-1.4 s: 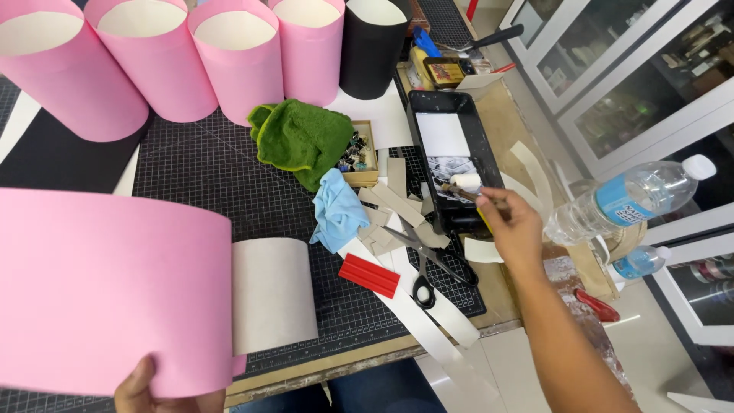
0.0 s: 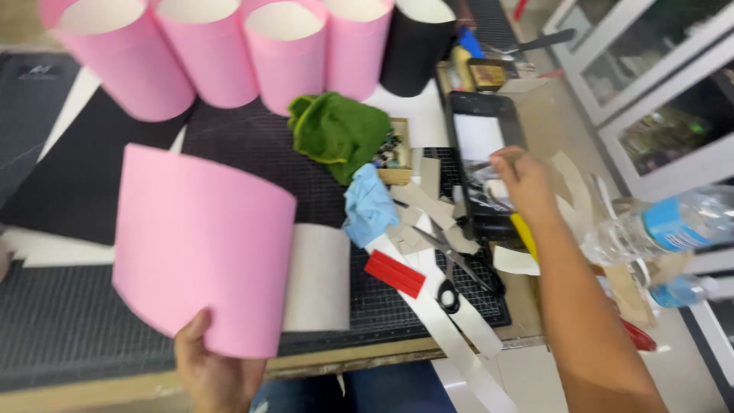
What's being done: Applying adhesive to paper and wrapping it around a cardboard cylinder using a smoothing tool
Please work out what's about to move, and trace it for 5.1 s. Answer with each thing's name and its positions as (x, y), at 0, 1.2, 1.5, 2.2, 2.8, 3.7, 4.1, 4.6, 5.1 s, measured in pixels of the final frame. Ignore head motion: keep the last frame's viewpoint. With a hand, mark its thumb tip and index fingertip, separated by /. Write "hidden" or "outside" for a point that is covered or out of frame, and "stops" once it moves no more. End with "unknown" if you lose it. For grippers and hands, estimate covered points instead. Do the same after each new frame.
pink paper sheet: (206, 247) (208, 253) (214, 250) (220, 251) (224, 250) (224, 249) (226, 249) (224, 247) (232, 247)
wooden-handled glue brush: (495, 163) (349, 361) (337, 316) (521, 167) (364, 293) (349, 370) (374, 250) (361, 257) (355, 213)
left hand: (202, 316)/(209, 269) (220, 315)/(263, 279) (227, 311)/(254, 277) (231, 315)/(261, 283) (235, 314)/(261, 278) (234, 309)/(277, 281) (238, 308)/(266, 286) (235, 307)/(261, 276) (242, 310)/(264, 276)
right hand: (497, 159)/(492, 163) (359, 377)/(340, 373) (358, 330)/(328, 330) (522, 148)/(526, 166) (370, 310)/(357, 299) (379, 385)/(368, 388) (374, 257)/(360, 251) (373, 240)/(361, 250) (360, 196)/(353, 205)

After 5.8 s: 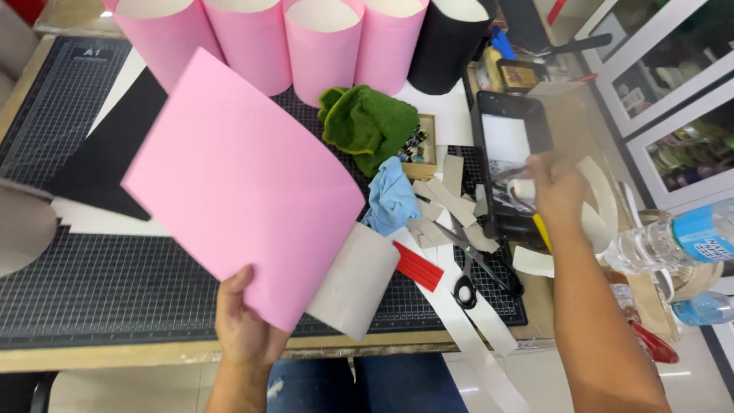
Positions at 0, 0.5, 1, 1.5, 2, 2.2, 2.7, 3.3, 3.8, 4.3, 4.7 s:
pink paper sheet: (243, 189) (278, 202) (281, 202) (272, 199) (275, 197) (277, 196) (281, 195) (278, 199) (285, 189) (299, 189) (294, 187)
grey cardboard cylinder: (353, 280) (364, 283) (372, 285) (375, 279) (380, 281) (380, 280) (382, 279) (376, 285) (376, 278) (380, 283) (376, 290)
wooden-handled glue brush: (525, 169) (462, 210) (414, 224) (427, 201) (422, 269) (442, 198) (436, 209) (416, 259) (393, 314) (396, 346) (407, 295)
left hand: (247, 273)/(256, 236) (253, 267)/(273, 233) (266, 272)/(290, 240) (269, 274)/(293, 243) (276, 275)/(301, 244) (277, 273)/(304, 244) (282, 274)/(304, 242) (282, 274)/(302, 245) (273, 265)/(310, 235) (280, 266)/(308, 236) (277, 259)/(299, 230)
right hand: (536, 155)/(529, 171) (481, 192)/(472, 196) (421, 206)/(412, 218) (435, 188)/(429, 192) (432, 263)/(414, 277) (447, 194)/(436, 206) (442, 202)/(433, 209) (415, 276)/(409, 262) (401, 340)/(383, 327) (405, 365)/(383, 353) (422, 304)/(396, 306)

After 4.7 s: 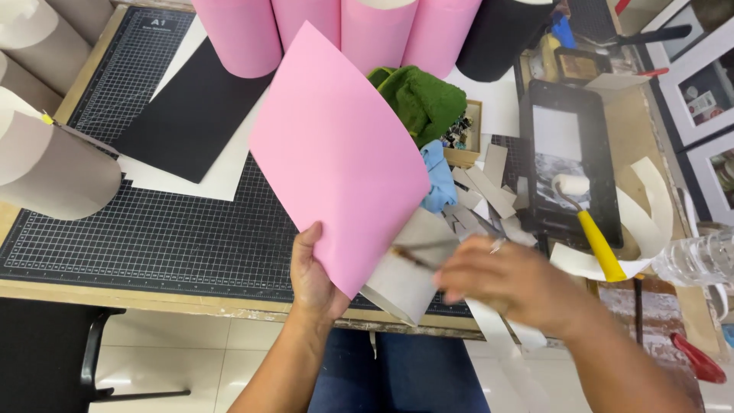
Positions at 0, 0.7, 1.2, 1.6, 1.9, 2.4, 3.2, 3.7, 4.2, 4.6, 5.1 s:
pink paper sheet: (338, 161) (345, 159) (341, 159) (337, 161) (250, 146) (391, 253) (311, 258) (305, 180) (328, 184) (318, 188) (331, 188)
grey cardboard cylinder: (409, 266) (409, 277) (410, 266) (411, 268) (367, 258) hidden hidden hidden hidden hidden hidden
wooden-handled glue brush: (442, 273) (450, 247) (430, 287) (452, 327) (666, 200) (598, 224) stops
light blue cloth: (437, 177) (437, 177) (437, 177) (437, 177) (437, 177) (437, 177) (437, 177) (418, 181) (273, 269) (316, 199) (315, 219)
left hand: (317, 227)/(338, 204) (319, 224)/(347, 208) (319, 225)/(342, 204) (315, 228)/(341, 204) (279, 259)/(294, 214) (371, 246)/(387, 204) (253, 287)/(260, 281) (323, 259)/(306, 239) (354, 253)/(345, 238) (351, 253)/(347, 240) (362, 261)/(358, 245)
right hand: (456, 284)/(431, 281) (466, 261)/(452, 260) (436, 315)/(422, 303) (471, 338)/(457, 333) (669, 196)/(660, 196) (642, 232)/(643, 219) (459, 241)/(462, 227) (454, 163)/(464, 159) (344, 278)/(331, 241) (365, 193)/(363, 168) (362, 257)/(353, 221)

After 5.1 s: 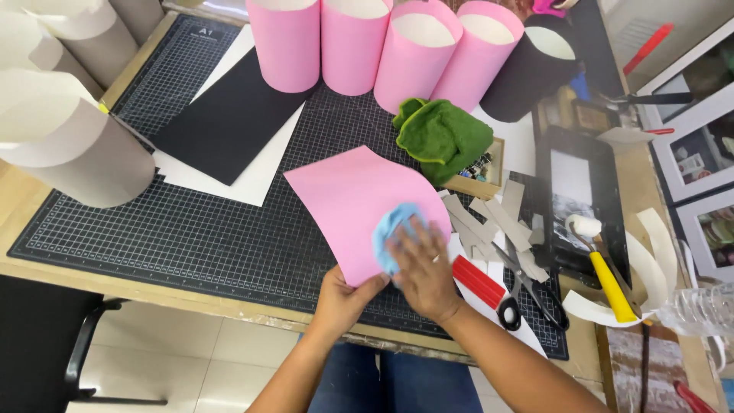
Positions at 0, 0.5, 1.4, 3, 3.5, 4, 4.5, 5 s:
pink paper sheet: (361, 206) (351, 215) (353, 193) (347, 204) (338, 202) (341, 205) (345, 203) (351, 235)
light blue cloth: (398, 235) (378, 189) (320, 218) (369, 180) (359, 197) (385, 181) (366, 203) (362, 210)
left hand: (385, 280)/(382, 264) (381, 281)/(377, 287) (374, 277)/(369, 285) (380, 270)/(381, 259) (376, 273)/(377, 261) (375, 269)/(376, 254) (375, 280)/(379, 268) (387, 297)/(383, 298)
right hand: (392, 276)/(385, 240) (383, 210)/(371, 193) (356, 251)/(343, 218) (385, 219)/(379, 188) (372, 240)/(367, 201) (384, 225)/(383, 188) (372, 250)/(369, 209) (357, 226)/(358, 215)

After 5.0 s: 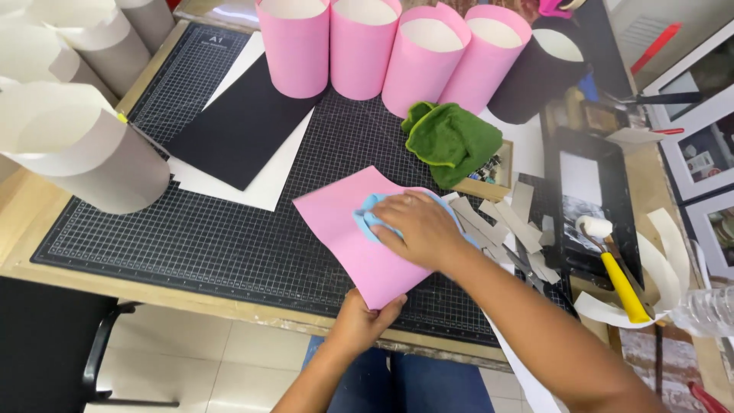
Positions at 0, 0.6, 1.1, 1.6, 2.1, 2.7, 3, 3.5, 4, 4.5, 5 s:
pink paper sheet: (367, 239) (401, 222) (392, 269) (385, 252) (376, 257) (394, 215) (389, 221) (377, 260) (389, 219) (382, 239) (374, 246)
light blue cloth: (396, 216) (383, 248) (421, 245) (432, 249) (403, 239) (371, 257) (372, 271) (398, 245) (367, 266) (480, 195) (484, 225)
red plastic squeegee: (494, 286) (494, 286) (494, 286) (494, 286) (494, 286) (494, 286) (494, 286) (494, 286) (494, 286) (494, 286) (488, 268)
left hand: (402, 299)/(398, 301) (406, 317)/(388, 333) (405, 328)/(386, 344) (404, 322)/(382, 337) (396, 315)/(395, 322) (386, 310)/(385, 303) (389, 314)/(385, 316) (395, 317)/(383, 330) (396, 303)/(396, 299) (386, 300)/(385, 284) (394, 308)/(387, 302)
right hand: (374, 229)/(375, 219) (363, 258)/(353, 239) (385, 239)/(388, 228) (425, 287)/(424, 248) (382, 254)/(380, 233) (364, 288)/(354, 256) (364, 297)/(347, 270) (366, 245)/(377, 244) (373, 299)/(358, 264) (476, 225)/(487, 202) (482, 272)/(492, 259)

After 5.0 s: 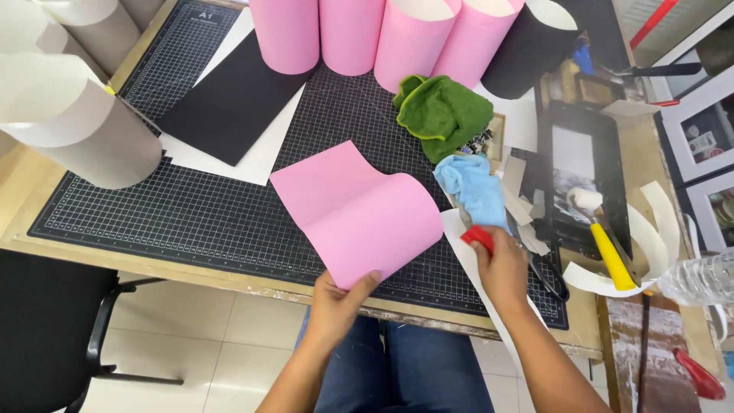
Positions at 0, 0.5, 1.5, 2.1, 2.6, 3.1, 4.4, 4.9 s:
pink paper sheet: (361, 216) (360, 224) (365, 220) (364, 225) (357, 209) (352, 224) (371, 236) (371, 230)
red plastic squeegee: (477, 239) (430, 215) (410, 260) (360, 202) (334, 261) (305, 214) (319, 212) (326, 213)
left hand: (381, 275)/(375, 270) (403, 288)/(393, 309) (393, 282)/(394, 267) (385, 287)/(384, 281) (373, 278)/(365, 264) (376, 285)/(366, 269) (380, 294)/(367, 277) (374, 283)/(364, 261)
right hand: (472, 244)/(482, 230) (424, 234)/(421, 212) (438, 257)/(420, 243) (382, 196)/(359, 188) (382, 252)/(355, 245) (358, 207)/(337, 196) (354, 205)/(334, 191) (399, 196)/(381, 175)

